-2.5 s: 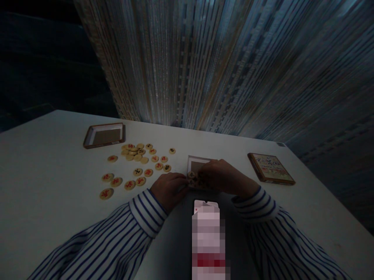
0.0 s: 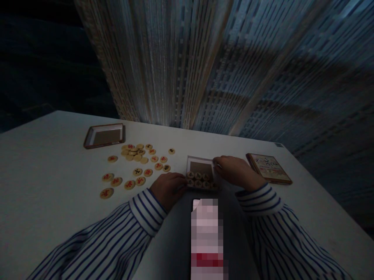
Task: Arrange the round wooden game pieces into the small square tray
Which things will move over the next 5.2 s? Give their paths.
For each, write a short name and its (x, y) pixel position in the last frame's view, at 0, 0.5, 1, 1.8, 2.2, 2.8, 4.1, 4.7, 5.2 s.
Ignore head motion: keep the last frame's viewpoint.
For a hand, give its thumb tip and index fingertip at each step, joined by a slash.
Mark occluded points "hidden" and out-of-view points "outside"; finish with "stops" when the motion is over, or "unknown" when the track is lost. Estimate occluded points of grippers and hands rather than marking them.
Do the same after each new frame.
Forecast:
left hand: (185, 186)/(188, 184) (184, 182)/(185, 182) (176, 175)/(179, 177) (155, 213)/(160, 214) (151, 208)/(153, 210) (142, 200)/(148, 199) (107, 153)/(113, 153) (104, 147)/(112, 147) (103, 148)/(111, 148)
right hand: (217, 166)/(217, 167) (217, 161)/(216, 161) (212, 160)/(210, 162) (195, 177)/(195, 181) (190, 179)/(188, 184) (196, 170)/(192, 167) (198, 172)/(191, 168) (164, 165)/(161, 167) (148, 162)/(147, 160)

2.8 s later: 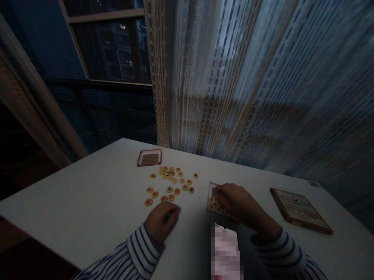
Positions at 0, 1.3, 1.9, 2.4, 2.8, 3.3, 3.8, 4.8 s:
round wooden piece with red character: (174, 180) (174, 180) (174, 180) (174, 180) (174, 180) (174, 178) (168, 172) (164, 173)
left hand: (175, 211)/(179, 212) (160, 172)/(161, 172) (152, 167)/(156, 166) (151, 167)/(154, 168) (153, 168)/(156, 168) (154, 168)/(157, 168) (158, 172)/(162, 169) (163, 177)/(165, 173)
right hand: (218, 194)/(214, 192) (219, 196)/(213, 193) (191, 187)/(188, 187) (179, 182)/(177, 180) (174, 182)/(174, 179) (174, 180)/(173, 178) (165, 172)/(166, 171) (161, 173)/(165, 171)

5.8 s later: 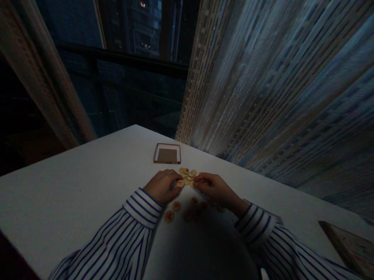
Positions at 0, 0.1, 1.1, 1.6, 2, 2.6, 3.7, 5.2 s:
round wooden piece with red character: hidden hidden hidden hidden hidden (190, 176) (193, 171) (202, 183)
left hand: (179, 187)/(182, 181) (181, 188)/(181, 182) (181, 192)/(178, 187) (181, 192)/(179, 186) (180, 192)/(179, 185) (182, 183)/(178, 180) (180, 179)/(178, 181) (179, 179)/(178, 180)
right hand: (194, 185)/(193, 183) (196, 183)/(194, 182) (197, 176)/(195, 177) (190, 173)/(192, 174) (187, 172)/(191, 174) (188, 173)/(191, 174) (193, 170)/(189, 168) (204, 187)/(198, 181)

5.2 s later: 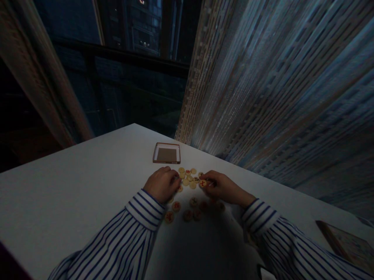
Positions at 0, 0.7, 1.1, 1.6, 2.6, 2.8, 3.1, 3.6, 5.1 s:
round wooden piece with black character: (193, 171) (193, 171) (193, 171) (193, 171) (194, 170) (195, 168) (195, 165) (195, 163) (191, 172)
round wooden piece with red character: (203, 184) (200, 189) stops
left hand: (180, 179)/(178, 180) (180, 179)/(178, 180) (179, 179)/(177, 180) (179, 178)/(179, 175) (177, 178)/(178, 170) (177, 177)/(177, 170) (177, 176)/(177, 170) (177, 175)/(177, 170) (190, 178)/(193, 167)
right hand: (204, 188)/(198, 181) (200, 194)/(197, 186) (199, 192)/(199, 184) (201, 174)/(199, 169) (195, 173)/(192, 171) (195, 170)/(192, 170) (195, 165)/(190, 164) (197, 162)/(190, 160) (193, 175)/(193, 171)

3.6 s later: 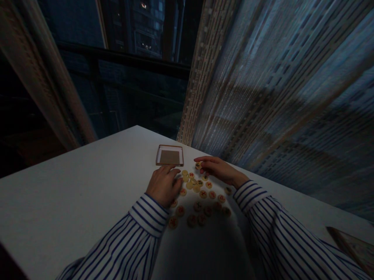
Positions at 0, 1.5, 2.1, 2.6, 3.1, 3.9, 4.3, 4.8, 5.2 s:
round wooden piece with black character: (199, 166) (196, 176) (206, 187) (232, 214) (288, 264) outside (360, 266) (351, 267) (341, 255)
left hand: (180, 178)/(180, 173) (194, 181)/(197, 170) (201, 191)/(207, 181) (218, 212)/(228, 200) (260, 252)/(274, 236) (322, 270)/(337, 254) (324, 257)/(326, 243) (313, 255)/(315, 242) (278, 241)/(277, 227)
right hand: (201, 165)/(194, 162) (198, 178)/(197, 175) (203, 186)/(207, 186) (232, 204)/(228, 211) (280, 258)/(262, 238) (331, 275)/(314, 251) (336, 263)/(323, 245) (337, 277)/(325, 249) (319, 259)/(308, 234)

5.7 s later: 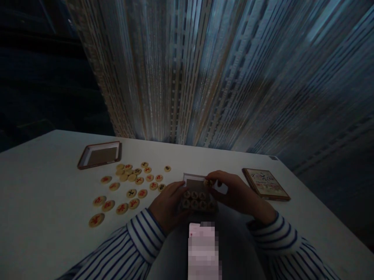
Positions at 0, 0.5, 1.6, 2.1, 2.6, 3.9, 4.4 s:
round wooden piece with black character: (207, 184) (209, 187) (209, 189) (209, 192) (209, 194) stops
right hand: (212, 190)/(204, 181) (212, 194)/(205, 186) (213, 196)/(207, 194) (213, 198)/(207, 197) (212, 198)/(205, 197) (215, 197)/(207, 196) (216, 191)/(209, 188)

